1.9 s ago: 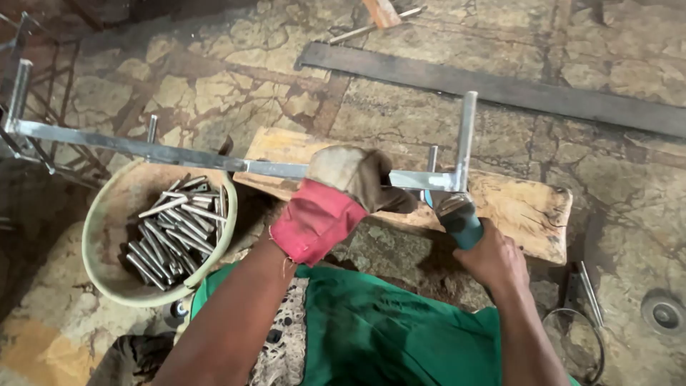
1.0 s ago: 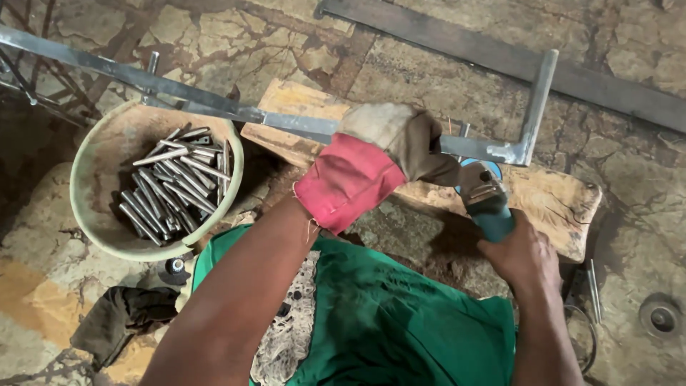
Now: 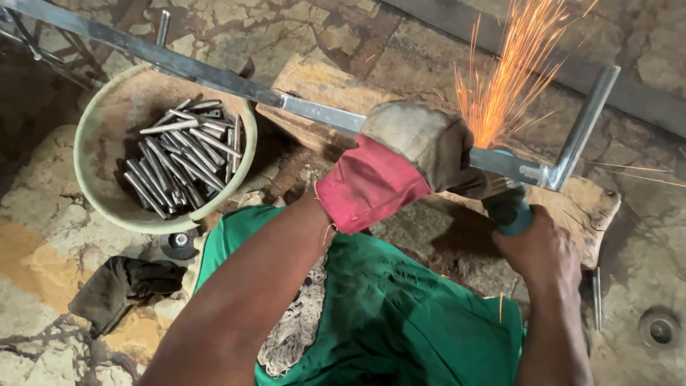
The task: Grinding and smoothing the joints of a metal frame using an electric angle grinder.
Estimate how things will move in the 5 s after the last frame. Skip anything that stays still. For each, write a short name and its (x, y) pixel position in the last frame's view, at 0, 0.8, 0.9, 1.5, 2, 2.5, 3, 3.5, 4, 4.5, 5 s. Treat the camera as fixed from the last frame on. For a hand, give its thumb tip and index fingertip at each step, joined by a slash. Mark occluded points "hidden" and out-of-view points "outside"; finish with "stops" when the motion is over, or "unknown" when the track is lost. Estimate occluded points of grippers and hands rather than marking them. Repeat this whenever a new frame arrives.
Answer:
X-shaped metal frame: (282, 101) (282, 101) (283, 102) (281, 95) (278, 79) (280, 69) (288, 75) (277, 80) (281, 67) (304, 79) (308, 100)
teal angle grinder with blue disc: (508, 207) (509, 209) (514, 209) (508, 200) (534, 195) (588, 203) (586, 199) (586, 207) (578, 205) (596, 211) (601, 219)
left hand: (390, 176)/(381, 167) (391, 190)/(388, 184) (401, 184)/(398, 180) (400, 176)/(402, 177) (481, 115)/(451, 109) (477, 106)/(440, 82) (515, 110)/(520, 33) (416, 103)/(393, 94) (347, 54)/(352, 66) (407, 65)/(401, 81) (371, 216)/(363, 186)
right hand: (495, 235)/(531, 213) (498, 240)/(535, 216) (502, 238)/(537, 216) (496, 231)/(531, 207) (512, 223)/(545, 206) (551, 212)/(569, 204) (548, 209)/(565, 200) (547, 217)/(565, 207) (540, 217)/(560, 210) (552, 220)/(570, 213) (559, 224)/(578, 214)

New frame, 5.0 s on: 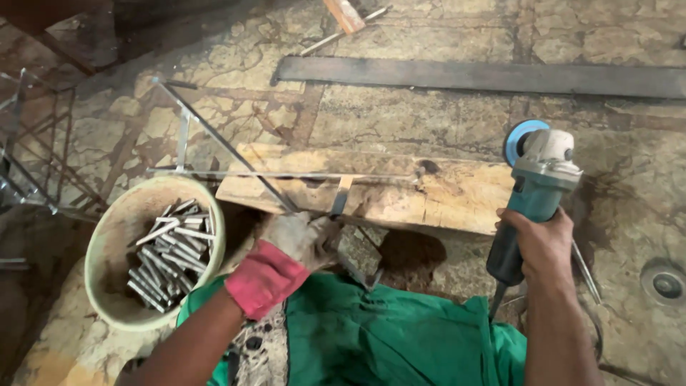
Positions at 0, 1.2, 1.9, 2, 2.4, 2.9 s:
X-shaped metal frame: (255, 175) (257, 156) (262, 150) (262, 151) (261, 148) (254, 153)
teal angle grinder with blue disc: (536, 196) (528, 196) (523, 197) (521, 197) (523, 200) (528, 203)
left hand: (334, 252)/(324, 229) (340, 268)/(335, 270) (338, 265)/(345, 258) (346, 254)/(355, 245) (396, 159)/(398, 142) (308, 135)/(310, 128)
right hand: (502, 212)/(518, 198) (494, 212)/(511, 199) (490, 214)/(508, 201) (490, 213)/(507, 201) (490, 216)/(506, 204) (494, 218)/(510, 206)

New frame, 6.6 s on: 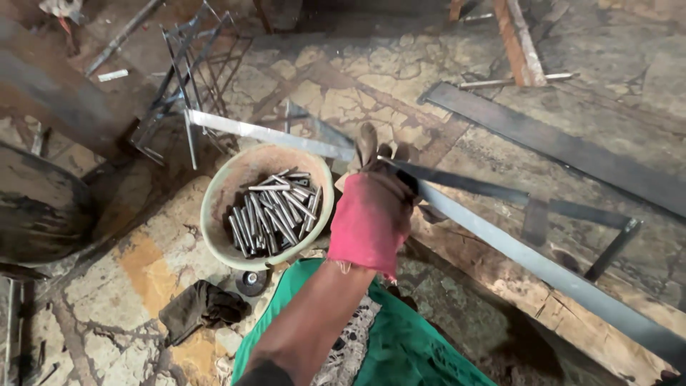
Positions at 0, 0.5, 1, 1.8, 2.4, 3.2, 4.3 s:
X-shaped metal frame: (391, 166) (382, 195) (408, 194) (376, 193) (407, 193) (431, 198) (424, 175)
left hand: (409, 200)/(402, 195) (402, 203)/(397, 198) (397, 196)/(419, 193) (386, 183)/(385, 184) (405, 202)/(405, 211) (439, 192)/(442, 176) (492, 201)/(469, 196)

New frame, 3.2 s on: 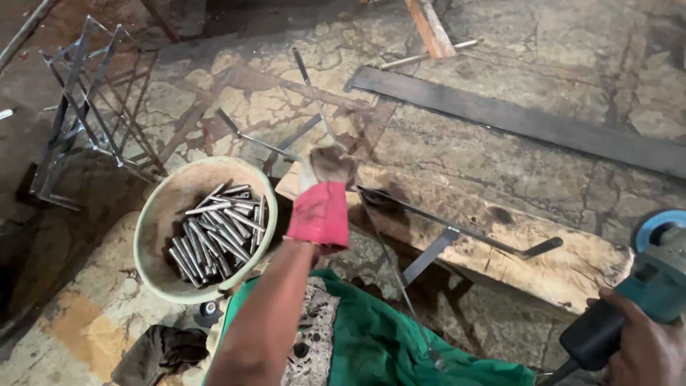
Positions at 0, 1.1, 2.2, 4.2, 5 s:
X-shaped metal frame: (352, 184) (339, 165) (323, 209) (317, 228) (315, 236)
teal angle grinder with blue disc: (639, 295) (662, 323) (579, 299) (575, 266) (562, 269)
left hand: (357, 178)/(357, 162) (403, 174)/(384, 175) (367, 219)/(363, 209) (419, 287)/(421, 264) (444, 319)/(460, 279)
right hand: (611, 289)/(620, 295) (633, 328)/(614, 323) (547, 323)/(594, 300) (528, 285)/(584, 279) (536, 283)/(569, 278)

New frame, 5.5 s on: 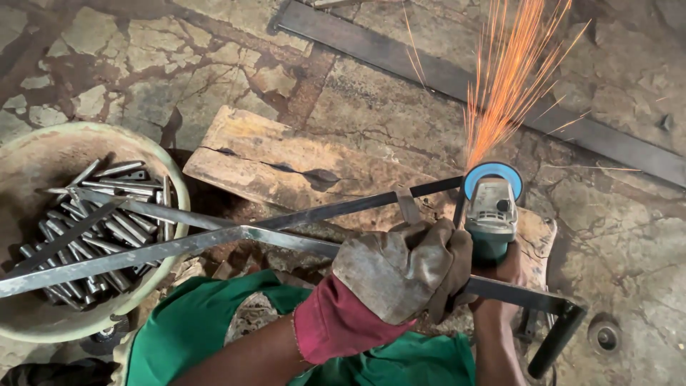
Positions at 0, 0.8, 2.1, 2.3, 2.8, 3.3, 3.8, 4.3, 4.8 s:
left hand: (433, 299)/(454, 254) (413, 323)/(436, 282) (429, 306)/(452, 259) (442, 301)/(456, 270) (451, 291)/(460, 275) (447, 280)/(445, 244) (447, 294)/(455, 266) (420, 314)/(444, 276) (429, 300)/(451, 262)
right hand: (467, 245)/(498, 240) (482, 247)/(507, 242) (481, 243)/(506, 242) (481, 245)/(507, 240) (485, 244)/(506, 239) (480, 241)/(504, 240) stops

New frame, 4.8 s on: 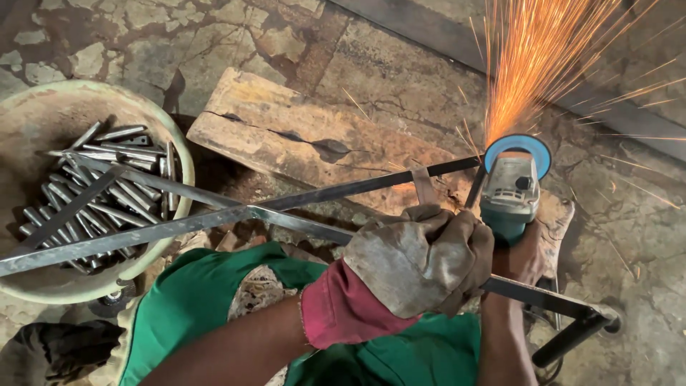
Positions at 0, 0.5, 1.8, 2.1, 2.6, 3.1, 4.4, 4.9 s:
left hand: (443, 291)/(469, 252) (422, 303)/(444, 272) (461, 262)/(462, 217) (463, 267)/(465, 220) (463, 263)/(464, 214) (466, 270)/(472, 226) (466, 265)/(473, 231) (463, 261)/(477, 232)

